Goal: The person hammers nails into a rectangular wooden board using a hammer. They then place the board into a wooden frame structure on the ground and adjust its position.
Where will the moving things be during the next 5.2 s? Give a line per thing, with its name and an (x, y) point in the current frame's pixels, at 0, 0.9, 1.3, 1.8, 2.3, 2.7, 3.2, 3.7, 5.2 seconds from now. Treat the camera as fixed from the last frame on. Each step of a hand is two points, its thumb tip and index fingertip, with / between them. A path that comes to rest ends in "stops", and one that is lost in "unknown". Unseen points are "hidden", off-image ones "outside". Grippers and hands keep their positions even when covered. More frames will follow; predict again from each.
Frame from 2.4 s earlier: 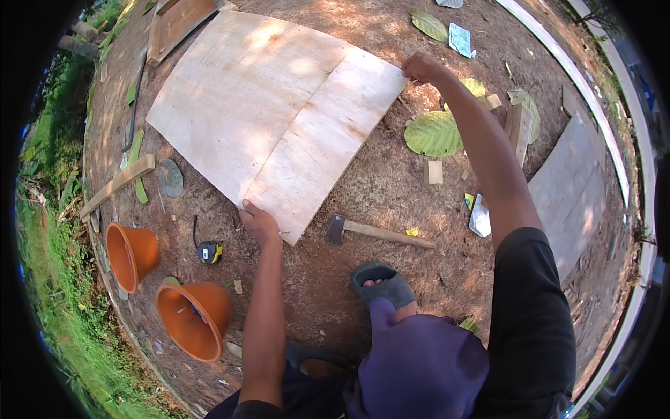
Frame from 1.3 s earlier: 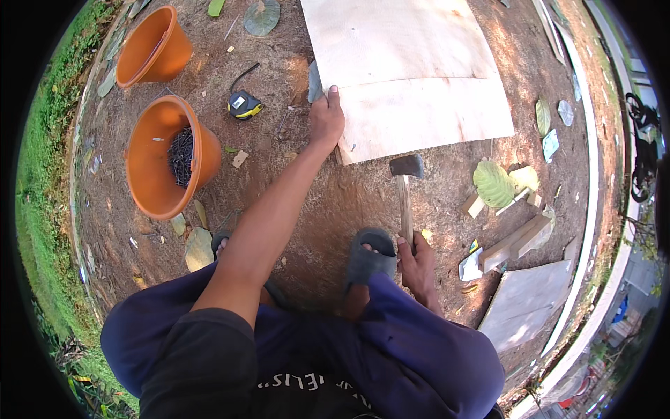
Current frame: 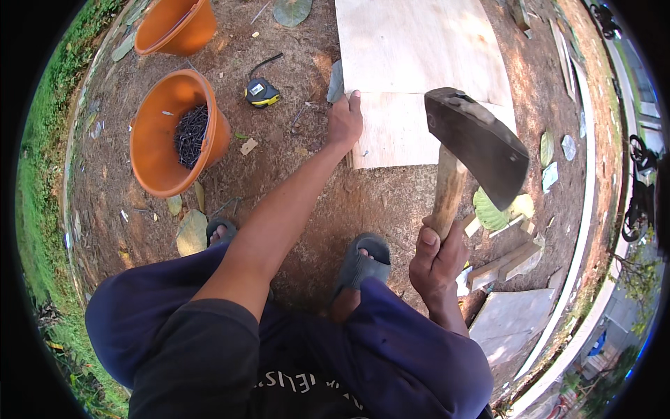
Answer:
hatchet with wooden handle: (454, 173) (405, 191) (402, 181) (387, 183) (400, 172) (387, 180) (390, 183) (397, 175) (419, 199)
large pale plywood board: (417, 75) (423, 73) (430, 78) stops
left hand: (357, 92)/(356, 107) (349, 90)/(355, 97) (372, 95)/(368, 102) (371, 94)/(361, 109) (366, 94)/(361, 98) (364, 93)/(359, 105) (371, 98)/(365, 101) (368, 98)/(363, 99) (364, 95)/(359, 98)
right hand: (419, 225)/(424, 221) (403, 226)/(404, 238) (401, 222)/(403, 233) (396, 218)/(406, 224) (406, 217)/(415, 225) (398, 213)/(408, 222) (393, 219)/(406, 225) (403, 215)/(410, 223) (399, 218)/(404, 222)

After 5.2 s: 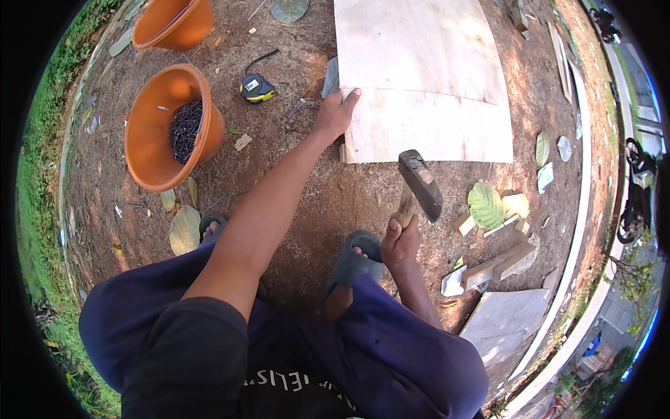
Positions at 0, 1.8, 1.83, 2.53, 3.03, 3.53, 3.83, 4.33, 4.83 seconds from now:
hatchet with wooden handle: (411, 196) (387, 208) (388, 209) (385, 204) (384, 205) (384, 205) (386, 199) (377, 113) (372, 117)
large pale plywood board: (421, 75) (397, 74) stops
dark metal nail: hidden hidden hidden hidden (291, 81) (346, 87) (348, 86) (350, 89) (350, 93)
left hand: (357, 93)/(352, 96) (289, 116)/(287, 118) (288, 116)/(286, 118) (278, 112)/(273, 107) (293, 89)/(294, 87) (345, 90)/(344, 89) (347, 91)/(343, 90) (347, 94)/(343, 91) (347, 98)/(345, 97)
right hand: (391, 215)/(396, 219) (386, 240)/(393, 240) (386, 240)/(393, 239) (386, 235)/(393, 234) (385, 235)/(391, 235) (384, 235)/(390, 235) (385, 231)/(387, 233) (383, 156)/(387, 169) (380, 157)/(384, 172)

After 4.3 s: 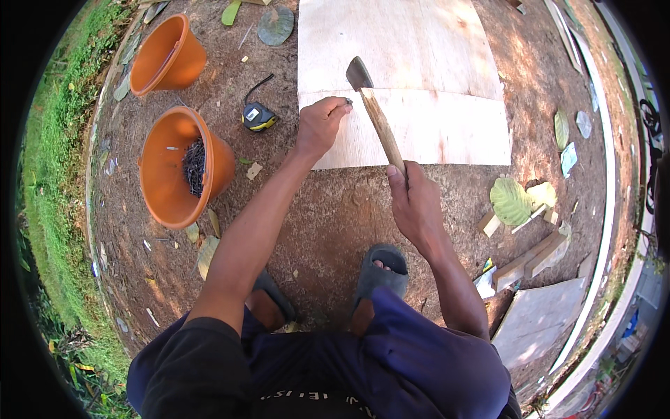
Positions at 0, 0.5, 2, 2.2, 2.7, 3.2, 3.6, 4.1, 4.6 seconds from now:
hatchet with wooden handle: (379, 124) (374, 128) (374, 124) (436, 80) (472, 100) (389, 115) (439, 118) (366, 140) (345, 144)
large pale plywood board: (401, 76) (401, 76) (401, 69) (395, 68) (399, 64) (405, 65) (398, 60) stops
left hand: (348, 107)/(345, 105) (349, 112)/(347, 110) (310, 96)/(291, 96) (314, 97)/(302, 105) (315, 92)/(317, 104) stops
right hand: (391, 169)/(398, 180) (388, 170)/(396, 184) (388, 166)/(400, 178) (406, 160)/(413, 169) (408, 162)/(416, 169) (399, 162)/(409, 172) (403, 163)/(412, 171) (380, 172)/(398, 178) (374, 178)/(392, 189)

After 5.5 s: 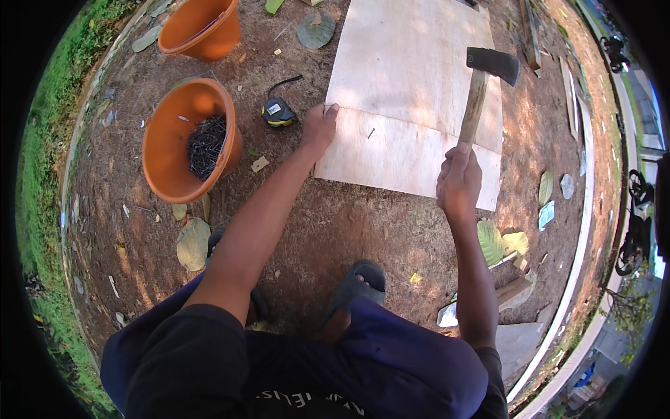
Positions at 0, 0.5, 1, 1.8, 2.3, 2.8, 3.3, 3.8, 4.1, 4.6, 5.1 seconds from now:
hatchet with wooden handle: (475, 105) (422, 143) (421, 148) (425, 118) (448, 102) (480, 92) (536, 114) (553, 117) (405, 134) (441, 97) (479, 79)
large pale plywood board: (412, 96) (412, 93) (409, 93) (410, 101) (405, 101) (400, 102) (403, 102) (408, 98) (411, 97) (409, 99) (406, 105)
right hand: (448, 149)/(438, 169) (441, 151)/(435, 174) (433, 160)/(432, 189) (432, 170)/(435, 187) (451, 162)/(443, 178) (466, 160)/(450, 176) (468, 167)/(443, 171) (496, 169)/(456, 173) (410, 176)/(406, 194) (452, 125)/(443, 146) (463, 120)/(453, 144)

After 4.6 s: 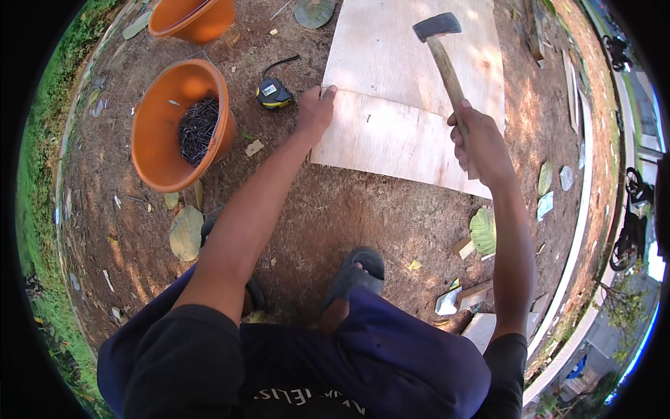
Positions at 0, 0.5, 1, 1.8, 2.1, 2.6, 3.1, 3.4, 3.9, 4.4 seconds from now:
hatchet with wooden handle: (450, 82) (490, 66) (399, 138) (414, 131) (509, 110) (447, 132) (386, 148) (466, 138) (395, 143) (383, 182)
large pale plywood board: (414, 82) (411, 88) (416, 102) (412, 125) (401, 124) (408, 127) (411, 123) (406, 128) (414, 116) (410, 111)
right hand: (461, 111)/(450, 132) (472, 106)/(460, 131) (438, 146)/(439, 171) (447, 147)/(439, 165) (487, 122)/(460, 139) (466, 157)/(448, 173) (406, 181)/(410, 200) (454, 170)/(433, 181) (409, 177)/(412, 195) (387, 223)/(391, 232)

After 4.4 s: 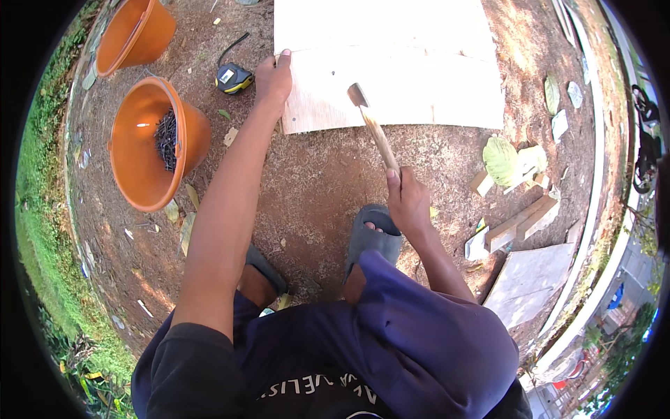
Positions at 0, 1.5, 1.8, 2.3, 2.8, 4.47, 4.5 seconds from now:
hatchet with wooden handle: (375, 131) (420, 167) (423, 170) (418, 167) (414, 170) (429, 189) (429, 189)
large pale plywood board: (385, 50) (380, 26) stops
left hand: (286, 52)/(290, 68) (149, 116)/(149, 115) (179, 151)/(183, 145) (177, 148)/(183, 139) (182, 152)/(187, 145) (406, 178)/(410, 180) (404, 175)/(409, 177)
right hand: (389, 173)/(398, 183) (426, 192)/(432, 189) (428, 192)/(434, 190) (426, 191)/(433, 188) (419, 192)/(425, 192) (406, 199)/(396, 195) (408, 198)/(397, 194)

